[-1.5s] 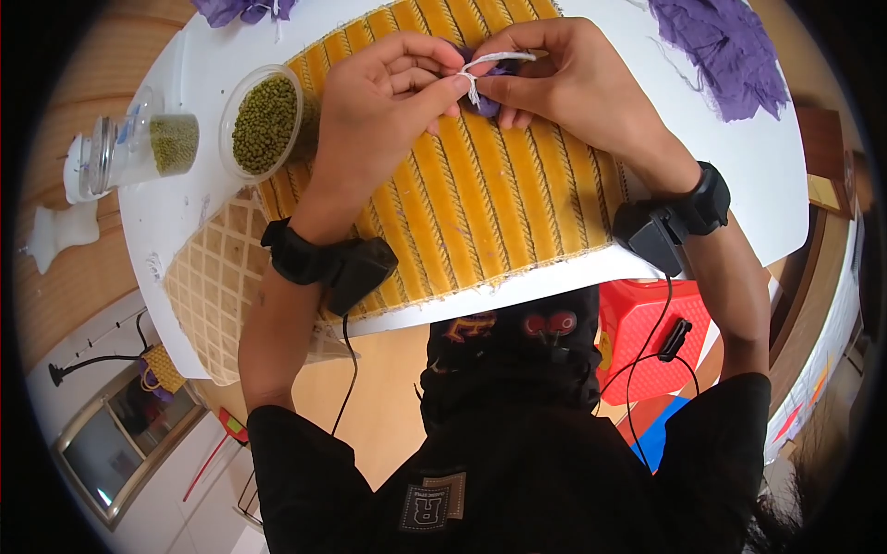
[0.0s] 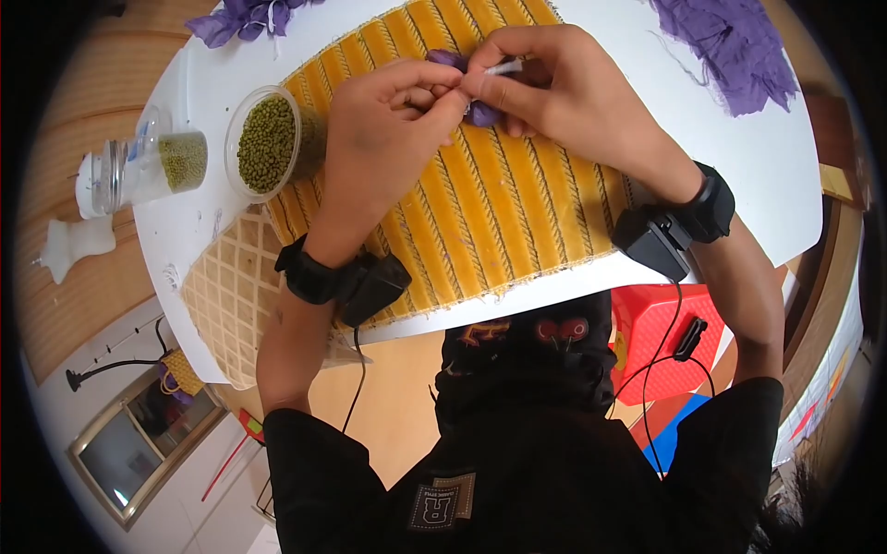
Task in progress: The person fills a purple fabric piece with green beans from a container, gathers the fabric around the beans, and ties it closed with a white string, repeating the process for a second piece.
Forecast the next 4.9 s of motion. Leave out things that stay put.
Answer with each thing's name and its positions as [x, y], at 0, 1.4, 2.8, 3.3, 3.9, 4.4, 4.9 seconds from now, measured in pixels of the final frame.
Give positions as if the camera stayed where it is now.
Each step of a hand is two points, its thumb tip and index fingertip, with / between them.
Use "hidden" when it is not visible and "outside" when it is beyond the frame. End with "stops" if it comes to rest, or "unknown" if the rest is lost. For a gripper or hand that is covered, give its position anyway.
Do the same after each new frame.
purple fabric pouch: [474, 94] [478, 102] [484, 110] [486, 110] [484, 107] [478, 93] [477, 79]
white string: [485, 75] [469, 93] [476, 101] [476, 103] [476, 101] [480, 97] [485, 89]
left hand: [459, 100]/[463, 82] [465, 104]/[464, 90] [461, 119]/[467, 103] [459, 119]/[468, 111] [458, 125]/[462, 118] [464, 141]/[463, 137] [467, 134]/[462, 129]
right hand: [480, 92]/[478, 92] [483, 81]/[475, 89] [487, 82]/[479, 90] [489, 81]/[481, 93] [491, 73]/[481, 84] [496, 66]/[480, 71] [504, 44]/[502, 53]

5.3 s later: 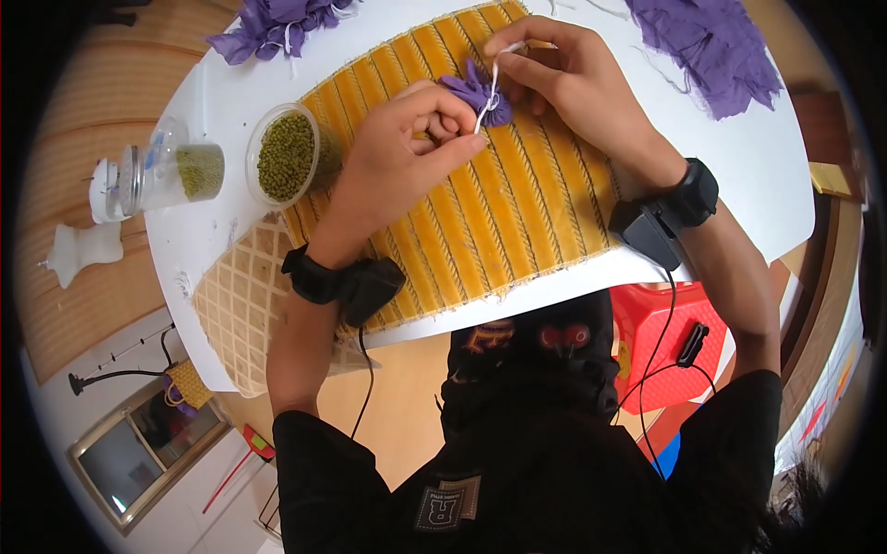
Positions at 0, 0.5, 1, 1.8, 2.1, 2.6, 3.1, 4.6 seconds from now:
left hand: [476, 143]/[466, 139] [462, 129]/[440, 121] [475, 143]/[469, 127] [350, 105]/[339, 102] [270, 144]/[271, 130] [353, 150]/[352, 144] [281, 146]/[281, 136] [428, 72]/[427, 72]
right hand: [504, 60]/[493, 64] [497, 107]/[504, 84] [535, 37]/outside [520, 37]/[507, 40] [519, 43]/[505, 48] [521, 45]/[506, 47] [518, 46]/[506, 52] [526, 53]/[510, 54]

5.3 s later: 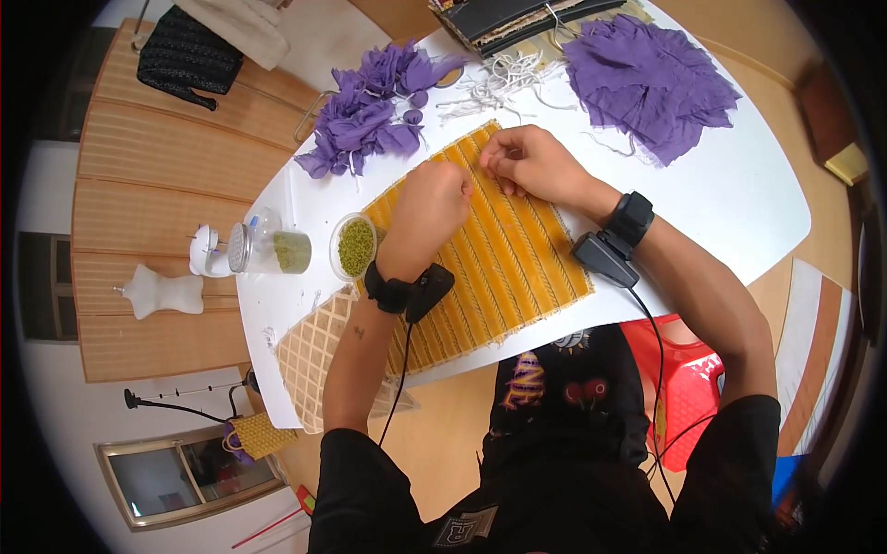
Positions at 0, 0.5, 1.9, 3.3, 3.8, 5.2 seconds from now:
purple fabric square: hidden hidden hidden [613, 84] [613, 84] [610, 51]
left hand: [463, 192]/[462, 187] [348, 231]/[348, 226] [496, 206]/[474, 195] [495, 202]/[476, 207] [494, 197]/[475, 205] [476, 183]/[464, 179]
right hand: [498, 168]/[487, 169] [494, 174]/[487, 176] [544, 86]/[554, 91] [603, 87]/[600, 79] [600, 82]/[599, 72] [613, 6]/[620, 7]

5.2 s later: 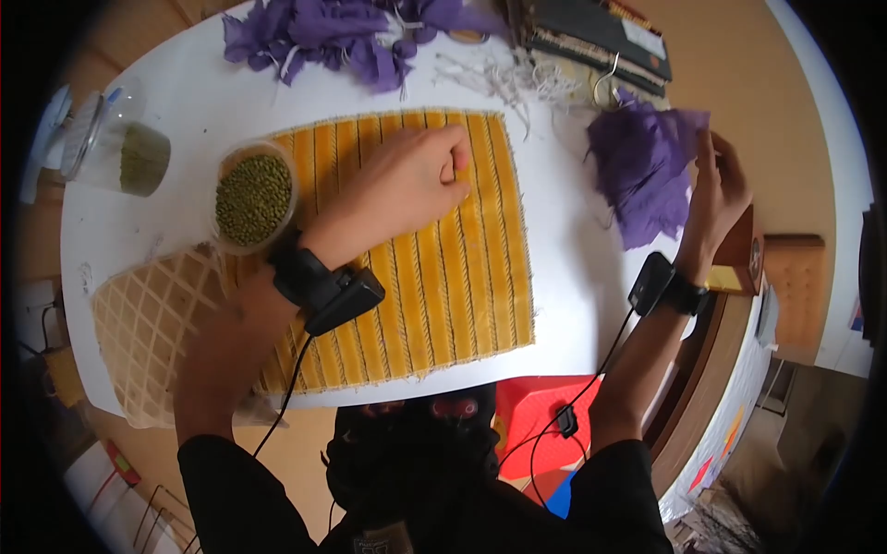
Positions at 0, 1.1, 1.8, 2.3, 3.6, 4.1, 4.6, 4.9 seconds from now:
purple fabric square: [663, 150] [340, 276] [348, 230] [360, 216] [383, 250] [380, 273] [384, 251] [377, 259]
pinch of green beans: hidden hidden hidden hidden hidden hidden [233, 185] [284, 207]
left hand: [459, 179]/[449, 168] [402, 189]/[458, 180] [345, 150]/[416, 195] [350, 149]/[423, 184] [385, 177]/[420, 211] [360, 170]/[416, 193] [380, 169]/[420, 198] [359, 162]/[425, 205]
right hand: [704, 134]/[702, 134] [395, 125]/[386, 157] [356, 211]/[341, 174] [385, 253]/[380, 242] [271, 218]/[278, 190] [247, 214]/[232, 202] [243, 183]/[234, 166] [291, 206]/[286, 195]

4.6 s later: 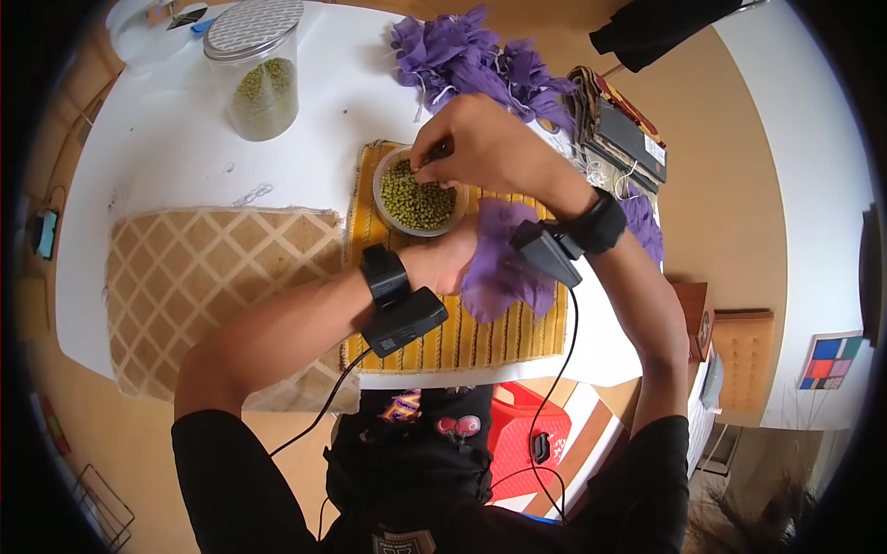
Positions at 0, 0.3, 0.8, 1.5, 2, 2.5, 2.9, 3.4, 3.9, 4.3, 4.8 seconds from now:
purple fabric square: [504, 263] [508, 266] [503, 265] [502, 273] [502, 264] [501, 267] [502, 265] [499, 243] [509, 253] [516, 258] [528, 249]
pinch of green beans: [417, 175] [494, 211] [494, 261] [497, 258] [498, 260] [492, 261] [497, 260] [484, 261] hidden hidden hidden
left hand: [518, 208]/[539, 234] [521, 199]/[544, 239] [529, 210]/[549, 262] [518, 216]/[539, 253] [528, 222]/[542, 244] [527, 221]/[542, 257] [535, 223]/[541, 257] [511, 211]/[532, 229] [521, 227]/[534, 255] [514, 225]/[529, 256] [523, 191]/[548, 249]
right hand: [431, 177]/[423, 161] [504, 212]/[497, 204] [519, 257]/[509, 247] [446, 201]/[430, 187] [437, 192]/[426, 179] [520, 253]/[510, 242] [526, 237]/[516, 231] [505, 302]/[501, 283] [513, 243]/[525, 227] [526, 242]/[535, 229] [532, 232]/[537, 216]

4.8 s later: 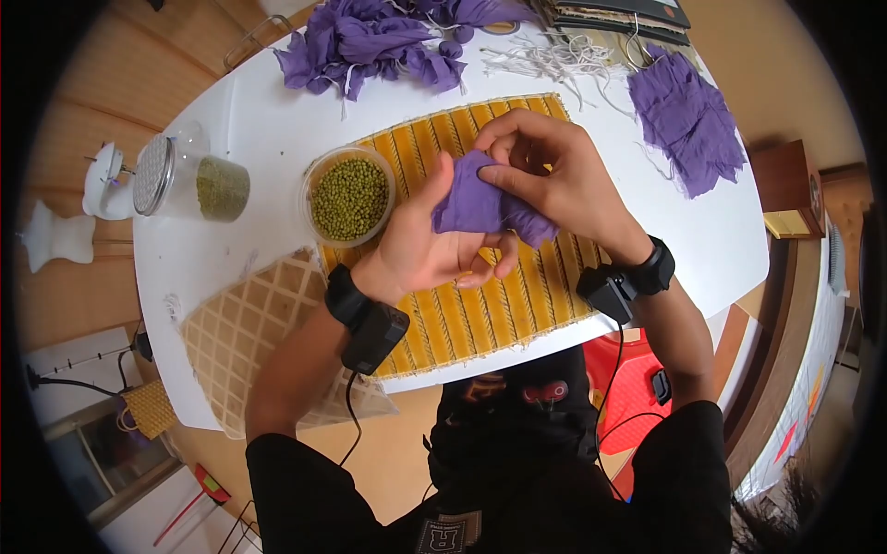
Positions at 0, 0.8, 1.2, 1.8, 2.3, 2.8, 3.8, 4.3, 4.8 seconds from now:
left hand: [434, 141]/[524, 186] [493, 186]/[514, 198] [487, 185]/[510, 197] [498, 194]/[514, 206] [503, 210]/[495, 236] [509, 216]/[501, 239] [514, 218]/[510, 245] [513, 224]/[518, 236] [512, 233]/[521, 231]
right hand: [489, 177]/[483, 154] [505, 179]/[498, 110] [504, 230]/[510, 191] [510, 184]/[506, 168] [496, 191]/[479, 164] [487, 174]/[486, 172] [487, 181]/[490, 178] [512, 204]/[496, 198] [501, 221]/[500, 213]

